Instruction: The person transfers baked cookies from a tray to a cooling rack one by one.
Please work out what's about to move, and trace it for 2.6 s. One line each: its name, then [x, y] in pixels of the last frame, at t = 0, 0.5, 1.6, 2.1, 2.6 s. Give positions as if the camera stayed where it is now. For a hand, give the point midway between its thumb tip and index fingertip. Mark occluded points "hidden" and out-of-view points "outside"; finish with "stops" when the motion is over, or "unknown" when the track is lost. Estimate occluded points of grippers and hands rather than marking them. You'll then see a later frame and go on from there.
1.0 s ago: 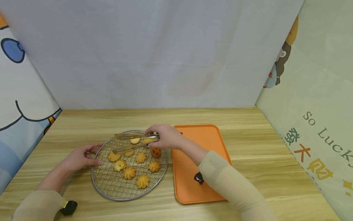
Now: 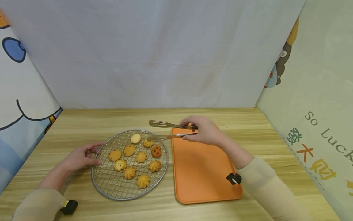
metal tongs: [173, 131] [196, 126] [235, 119] [238, 122] [236, 125]
right hand: [178, 131] [200, 129] [235, 124] [238, 125] [237, 128]

